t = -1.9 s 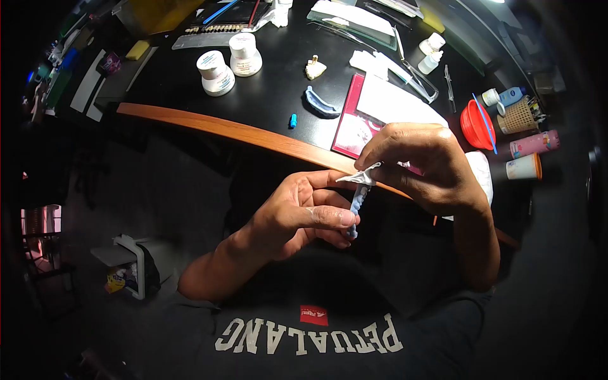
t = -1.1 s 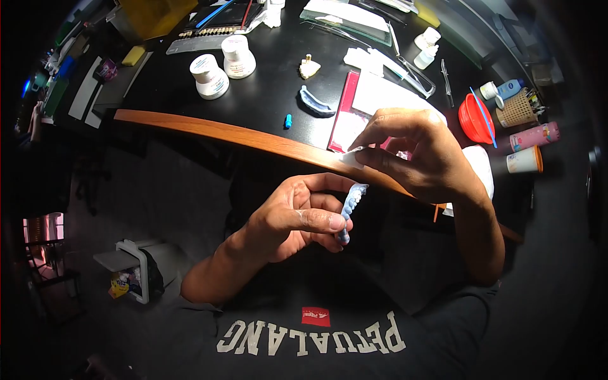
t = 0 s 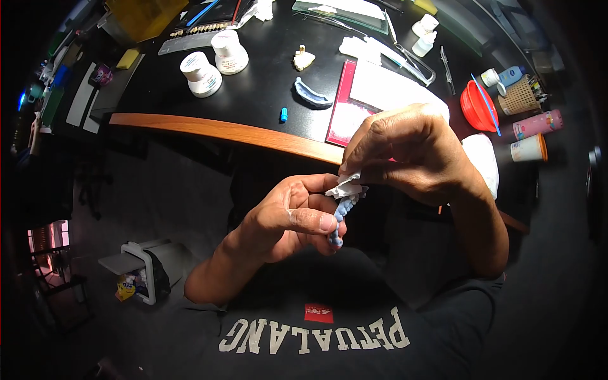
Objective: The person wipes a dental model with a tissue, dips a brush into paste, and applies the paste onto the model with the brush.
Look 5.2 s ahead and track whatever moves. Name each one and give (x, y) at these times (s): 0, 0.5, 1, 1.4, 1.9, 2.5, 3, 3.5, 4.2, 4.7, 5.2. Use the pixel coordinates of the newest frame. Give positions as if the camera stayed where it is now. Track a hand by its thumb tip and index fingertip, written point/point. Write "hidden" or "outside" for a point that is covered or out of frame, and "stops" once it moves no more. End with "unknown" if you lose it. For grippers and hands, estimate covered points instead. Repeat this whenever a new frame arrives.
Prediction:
blue dental model with white tooth: (342, 212) (339, 213) (339, 212) (339, 203) (330, 203) (330, 202) (330, 202) (329, 201) (343, 197) (345, 204) (343, 210)
small white tissue piece: (346, 187) (348, 191) (349, 190) (373, 143) (343, 185) (340, 189) (340, 191) (339, 188) (366, 161) (341, 188) (337, 193)
left hand: (326, 219)/(354, 190) (324, 217)/(353, 188) (323, 216)/(353, 187) (338, 224)/(337, 176) (338, 224)/(323, 169) (336, 223)/(321, 166) (336, 225)/(322, 169) (336, 221)/(321, 167) (349, 219)/(334, 174) (339, 222)/(339, 176) (339, 222)/(338, 177)
right hand: (361, 177)/(352, 170) (359, 182)/(353, 174) (360, 180)/(353, 175) (383, 142)/(378, 133) (357, 189)/(357, 181) (349, 193)/(351, 183) (348, 193)/(351, 184) (350, 191)/(352, 185) (370, 167)/(373, 155) (357, 184)/(366, 182) (354, 185)/(361, 185)

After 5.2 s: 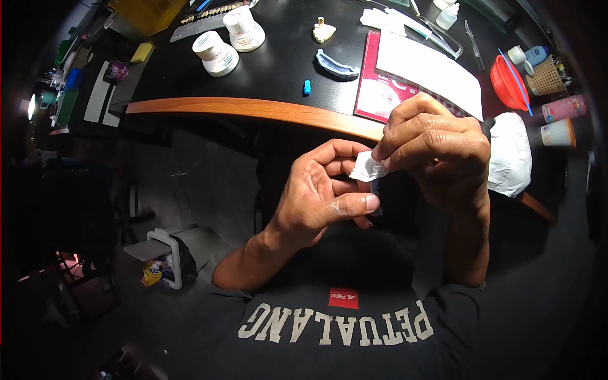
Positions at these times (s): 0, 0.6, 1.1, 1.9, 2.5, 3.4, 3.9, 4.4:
blue dental model with white tooth: (374, 187) (363, 181) (370, 182) (346, 133) (344, 99) (343, 98) (342, 101) (348, 101)
small white tissue piece: (368, 167) (491, 114) (499, 131) (516, 118) hidden hidden hidden hidden
thin brush with red-brown handle: (479, 163) (479, 163) (479, 163) (479, 163) (477, 166) (559, 132) (558, 197) (474, 131)
left hand: (370, 201)/(368, 152) (369, 203)/(356, 143) (377, 202)/(360, 139) (358, 153)/(333, 86) (352, 116)/(325, 65) (361, 115)/(326, 67) (358, 119)/(325, 67) (363, 116)/(328, 66)
right hand: (387, 158)/(394, 159) (504, 128)/(509, 115) (506, 134)/(509, 128) (526, 122)/(530, 114) (479, 183)/(480, 170) (568, 143)/(569, 144) (577, 217)/(569, 218) (469, 136)/(476, 122)

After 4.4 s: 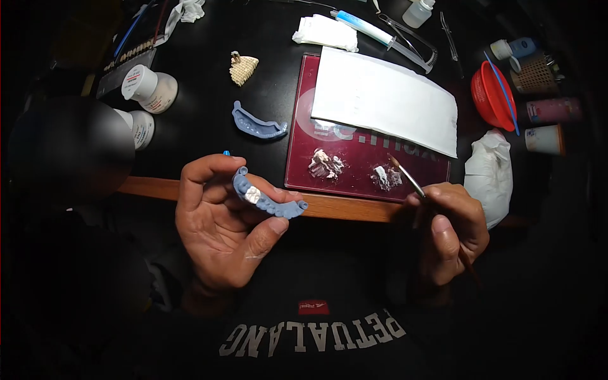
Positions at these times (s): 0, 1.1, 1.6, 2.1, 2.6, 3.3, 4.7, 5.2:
thin brush with red-brown handle: (435, 215) (440, 231) (440, 230) (442, 234) (440, 232) (354, 249) (340, 253) (341, 254)
right hand: (429, 214)/(442, 200) (422, 213)/(429, 206) (422, 213)/(430, 206) (423, 216)/(428, 210) (422, 215)/(429, 206) (318, 237)/(321, 222) (301, 241)/(302, 238) (303, 240)/(301, 238)

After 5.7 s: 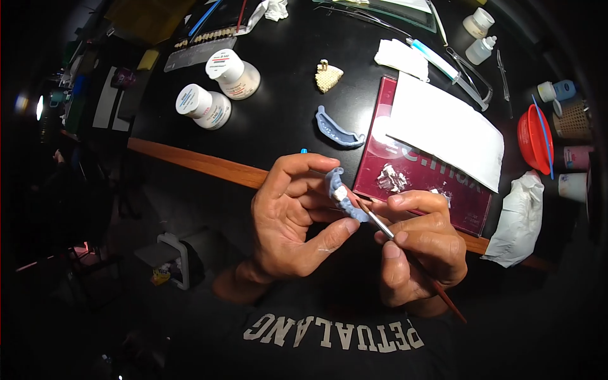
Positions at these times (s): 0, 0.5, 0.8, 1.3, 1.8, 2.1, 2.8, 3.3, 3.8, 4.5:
thin brush with red-brown handle: (413, 259) (477, 259) (474, 255) (473, 255) (474, 254) (475, 255) (403, 261) stops
right hand: (393, 239)/(411, 234) (463, 238)/(470, 235) (459, 234)/(466, 233) (460, 232)/(466, 231) (460, 231)/(466, 232) (459, 238)/(468, 232) (378, 240)/(387, 234) (376, 237)/(379, 238) (376, 239)/(377, 241) (376, 240)/(383, 239)

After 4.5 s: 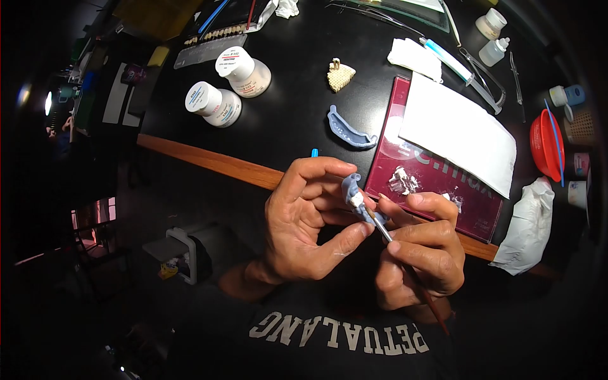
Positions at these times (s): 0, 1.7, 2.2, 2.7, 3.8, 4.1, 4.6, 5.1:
blue dental model with white tooth: (358, 201) hidden (356, 204) (354, 212) (369, 209) (377, 210) (383, 205) (381, 196)
thin brush with red-brown handle: (408, 268) (407, 264) (421, 268) (434, 273) (432, 253) (440, 246) (441, 250) (421, 272)
right hand: (386, 245)/(392, 244) (382, 239)/(392, 237) (393, 244)/(405, 239) (407, 255)/(421, 246) (390, 221)/(420, 214) (403, 215)/(428, 209) (407, 225)/(430, 218) (399, 247)/(411, 245)

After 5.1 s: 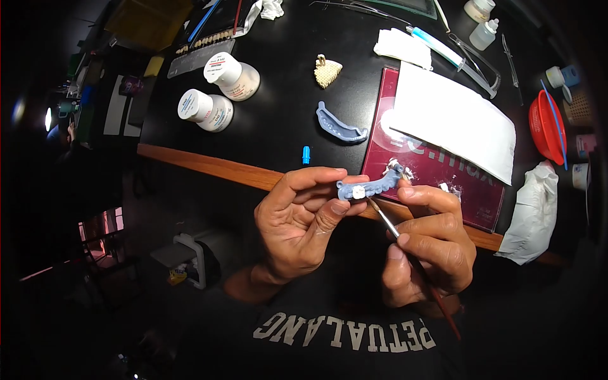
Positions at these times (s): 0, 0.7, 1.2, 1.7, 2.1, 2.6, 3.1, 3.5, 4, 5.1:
thin brush with red-brown handle: (416, 266) (411, 262) (415, 262) (423, 258) (423, 258) (431, 257) (430, 256) (431, 257) (429, 258) (438, 259)
right hand: (392, 241)/(404, 238) (387, 234)/(397, 232) (389, 236)/(402, 234) (398, 230)/(410, 226) (400, 231)/(410, 228) (405, 232)/(407, 225) (402, 231)/(407, 224) (406, 230)/(410, 224) (403, 232)/(407, 226) (416, 237)/(422, 232)

